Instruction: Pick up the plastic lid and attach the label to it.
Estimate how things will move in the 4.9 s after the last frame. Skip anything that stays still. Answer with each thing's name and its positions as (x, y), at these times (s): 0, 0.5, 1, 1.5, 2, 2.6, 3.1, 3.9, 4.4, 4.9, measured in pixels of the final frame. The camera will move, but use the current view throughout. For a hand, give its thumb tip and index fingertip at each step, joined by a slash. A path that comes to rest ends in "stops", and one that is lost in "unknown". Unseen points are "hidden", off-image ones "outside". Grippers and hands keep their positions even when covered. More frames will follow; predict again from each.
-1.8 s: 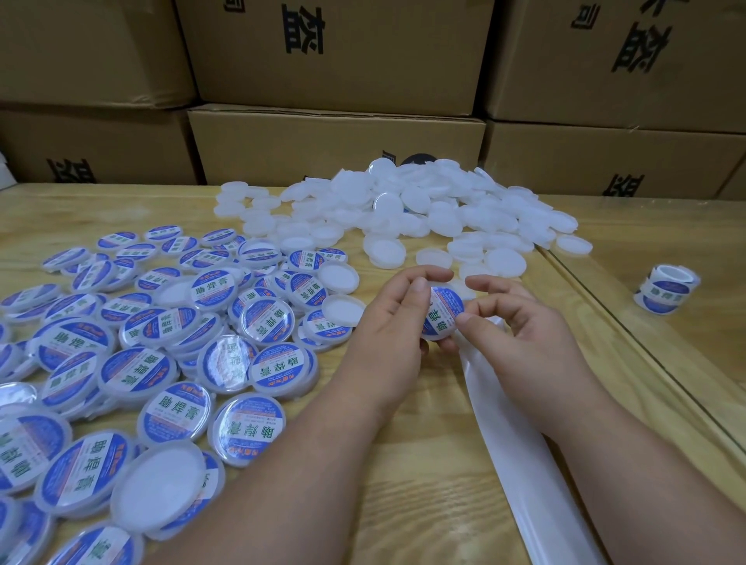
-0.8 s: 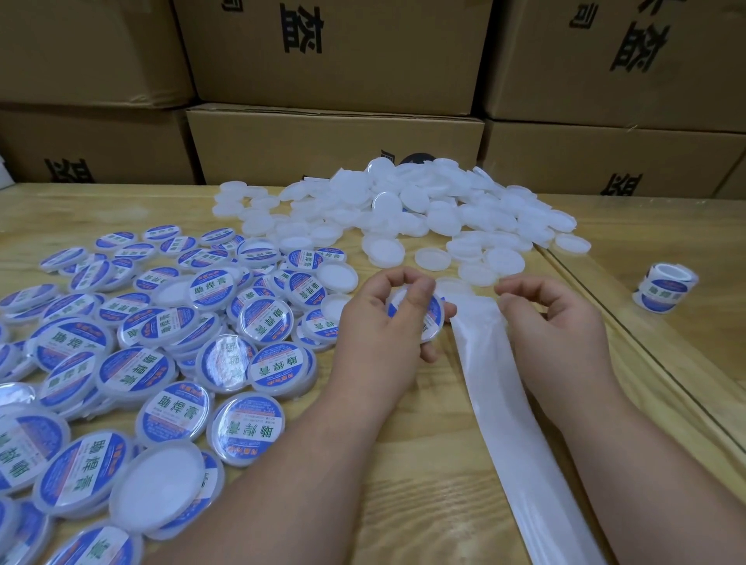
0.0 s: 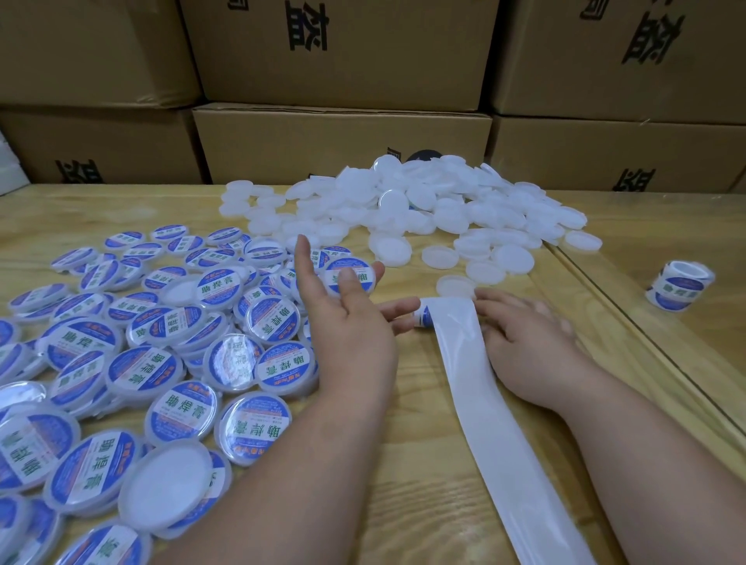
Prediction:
round translucent plastic lid: (349, 276) (339, 303) (330, 328) stops
round translucent plastic lid: (456, 287) (453, 290) (450, 293) (447, 295) (385, 295) (407, 303) (429, 316) (432, 319) (406, 306) (404, 304)
long white label backing strip: (495, 433) (495, 433) (495, 433) (495, 433) (515, 436) (513, 431) (515, 431) (519, 434) (525, 436) (519, 437)
round blue and white label: hidden hidden hidden hidden hidden hidden (468, 300) (470, 306) (443, 298) (451, 300)
left hand: (340, 263)/(295, 226) (330, 275)/(282, 242) (433, 299)/(440, 269) (456, 293)/(446, 290) (398, 291)/(399, 299) (434, 280)/(415, 258) (451, 319)/(462, 290) (475, 306)/(475, 295) (421, 290)/(442, 275) (425, 291)/(448, 283)
right hand: (483, 318)/(456, 299) (477, 317)/(465, 310) (491, 288)/(482, 288) (482, 284)/(482, 274) (452, 335)/(469, 296) (470, 336)/(457, 273) (473, 300)/(471, 308) (468, 312)/(462, 321) (502, 319)/(487, 322) (475, 307)/(471, 287)

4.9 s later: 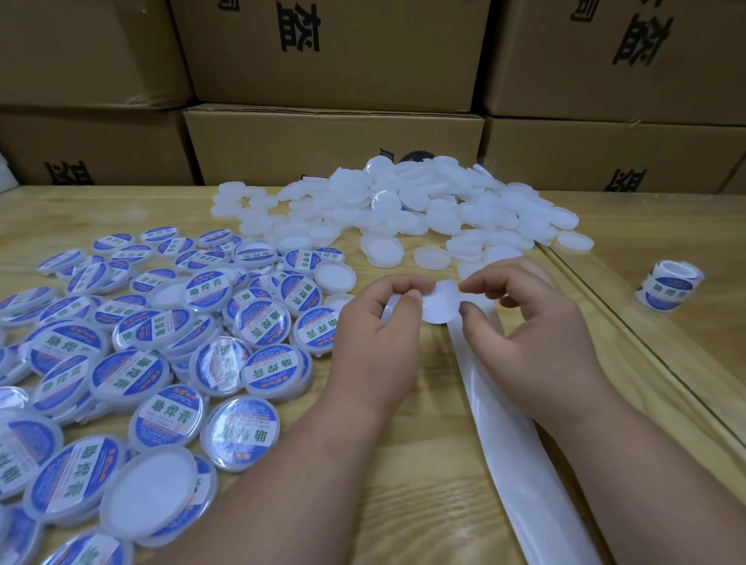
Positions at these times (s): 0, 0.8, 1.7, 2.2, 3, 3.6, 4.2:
round translucent plastic lid: (390, 306) (391, 307) (414, 309) (424, 320) (428, 321) (425, 318) (424, 310)
round blue and white label: (439, 302) (439, 298) (473, 283) (424, 317) (429, 321) (425, 317) (422, 309)
left hand: (414, 293)/(437, 285) (417, 290)/(443, 293) (401, 279)/(429, 269) (420, 287)/(450, 287) (432, 275)/(455, 284) (438, 310)/(446, 290) (450, 315)/(441, 278)
right hand: (464, 308)/(460, 289) (459, 303)/(463, 305) (489, 290)/(485, 302) (444, 316)/(438, 329) (443, 321)/(444, 343) (448, 319)/(439, 333) (455, 302)/(484, 331)

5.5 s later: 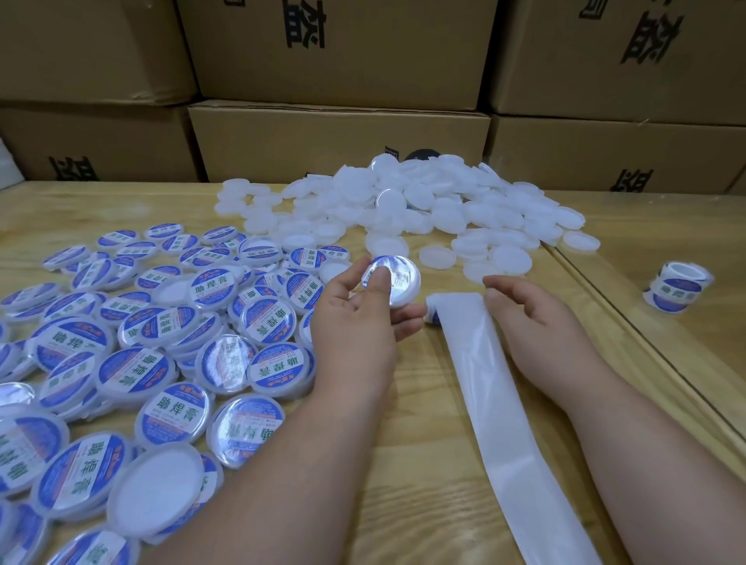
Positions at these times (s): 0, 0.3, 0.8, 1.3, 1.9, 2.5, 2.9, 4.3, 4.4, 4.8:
round translucent plastic lid: (390, 281) (373, 275) (324, 280) (343, 287) stops
round translucent plastic lid: (481, 270) (481, 270) (481, 270) (488, 286) (419, 302) (421, 311) (423, 313) (410, 308) (398, 302) (383, 298)
long white label backing strip: (505, 431) (505, 431) (505, 431) (505, 431) (543, 429) (501, 445) (504, 445) (528, 445) (528, 444) (515, 450)
round blue and white label: (390, 281) (373, 274) (321, 280) hidden hidden hidden hidden hidden hidden hidden
round blue and white label: hidden hidden hidden hidden hidden (455, 323) (464, 323) (445, 303) (435, 299) (425, 292)
left hand: (378, 266)/(369, 256) (355, 260)/(343, 273) (342, 281)/(270, 252) (445, 301)/(439, 242) (441, 289)/(433, 292) (439, 301)/(431, 305) (437, 299)/(434, 304) (429, 295)/(441, 284) (414, 290)/(431, 277) (402, 288)/(424, 277)
right hand: (491, 291)/(481, 277) (518, 278)/(504, 285) (485, 285)/(484, 288) (501, 277)/(501, 302) (471, 307)/(509, 335) (453, 348)/(440, 340) (453, 323)/(447, 337) (481, 317)/(465, 304) (483, 317)/(465, 304) (488, 305)/(497, 274)

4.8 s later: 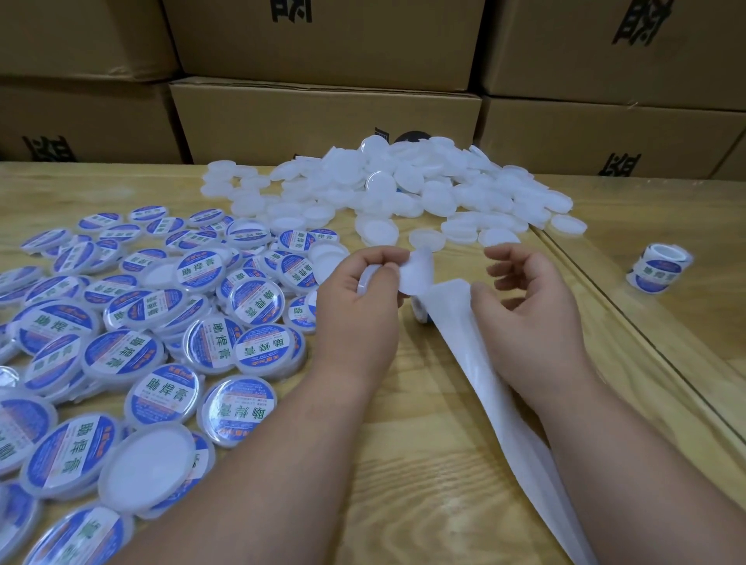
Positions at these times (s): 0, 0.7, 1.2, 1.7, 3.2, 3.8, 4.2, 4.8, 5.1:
round translucent plastic lid: (372, 278) (378, 282) (401, 286) (412, 296) (395, 283) (322, 261) (300, 273) stops
round blue and white label: (414, 273) (426, 278) (439, 283) (414, 296) (394, 283) hidden hidden hidden hidden
bunch of translucent plastic lids: hidden hidden hidden hidden (478, 232) (478, 232) (478, 232) (478, 232) (462, 229)
left hand: (390, 268)/(412, 257) (403, 271)/(426, 272) (388, 248)/(423, 251) (397, 259)/(436, 265) (408, 248)/(407, 253) (343, 241)/(277, 211) (437, 289)/(458, 263) (427, 288)/(445, 279) (430, 290)/(448, 284)
right hand: (476, 286)/(484, 255) (449, 285)/(453, 279) (462, 289)/(455, 305) (436, 301)/(435, 320) (507, 282)/(502, 270) (503, 263)/(500, 247) (479, 264)/(496, 239) (461, 258)/(487, 216) (436, 242)/(473, 201)

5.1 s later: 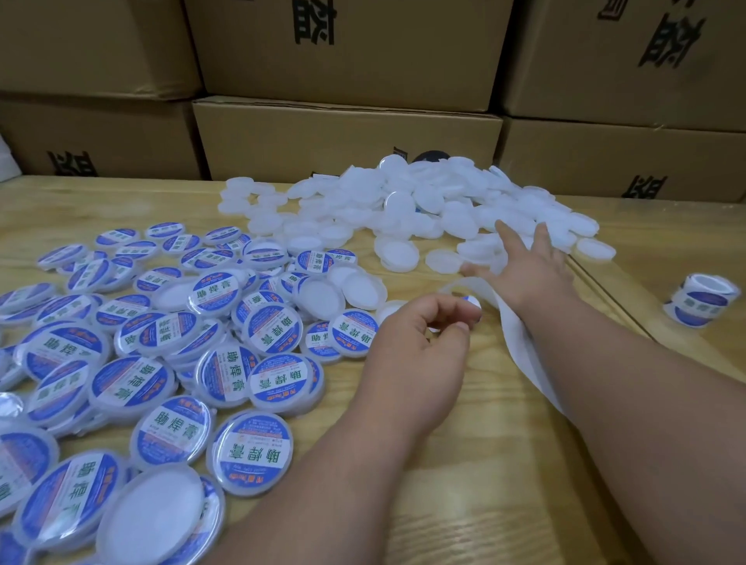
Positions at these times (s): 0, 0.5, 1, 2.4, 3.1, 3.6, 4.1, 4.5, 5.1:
round translucent plastic lid: hidden hidden hidden (454, 305) (449, 330) (419, 315) (420, 313) (411, 310) (445, 329)
long white label backing strip: (529, 367) (529, 367) (529, 367) (583, 493) (575, 474) (577, 457) (565, 453) (565, 471) (579, 473)
round blue and white label: hidden hidden hidden hidden hidden (479, 302) (480, 312) (499, 305) (494, 318)
bunch of translucent plastic lids: (487, 253) (483, 261) (528, 318) (576, 326) stops
left hand: (459, 322)/(481, 317) (459, 330)/(480, 308) (474, 336)/(488, 303) (451, 298)/(450, 301) (484, 322)/(480, 296) (458, 309)/(453, 300) (451, 314)/(456, 306) (441, 306)/(444, 289) (499, 329)/(497, 302)
right hand: (459, 266)/(497, 223) (464, 274)/(473, 256) (500, 343)/(500, 322) (462, 390)/(475, 365) (485, 339)/(497, 305) (525, 300)/(530, 337) (490, 317)/(515, 327) (509, 308)/(502, 307) (496, 321)/(478, 325)

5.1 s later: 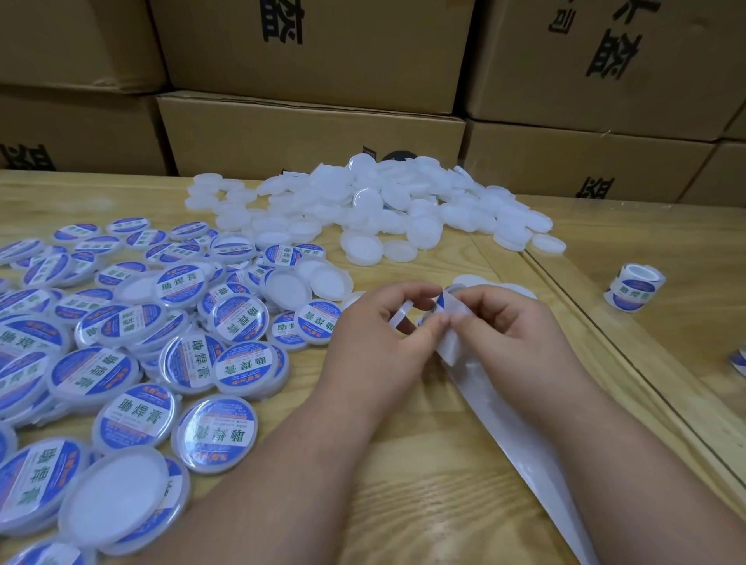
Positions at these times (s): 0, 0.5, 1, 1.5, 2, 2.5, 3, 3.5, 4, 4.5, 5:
round translucent plastic lid: (401, 313) (396, 313) (373, 302) (382, 307) (397, 306) (408, 314) (416, 317) (402, 305) (326, 277) (342, 276) hidden
round blue and white label: (445, 303) (440, 307) (419, 297) (431, 304) (445, 291) (411, 316) (418, 317) (401, 304) (326, 277) hidden hidden
left hand: (449, 312)/(447, 288) (427, 303)/(439, 299) (392, 298)/(414, 285) (409, 300)/(433, 297) (378, 289)/(408, 277) (397, 276)/(427, 285) (422, 271)/(437, 280) (424, 293)/(416, 277) (286, 263)/(316, 239) (347, 270)/(346, 237) (371, 297)/(387, 269)
right hand: (447, 305)/(431, 310) (455, 315)/(440, 313) (472, 299)/(468, 269) (445, 309)/(443, 273) (462, 299)/(456, 311) (436, 319)/(433, 341) (433, 317)/(438, 340) (444, 308)/(429, 317) (447, 305)/(461, 288) (487, 321)/(462, 299) (465, 317)/(463, 302)

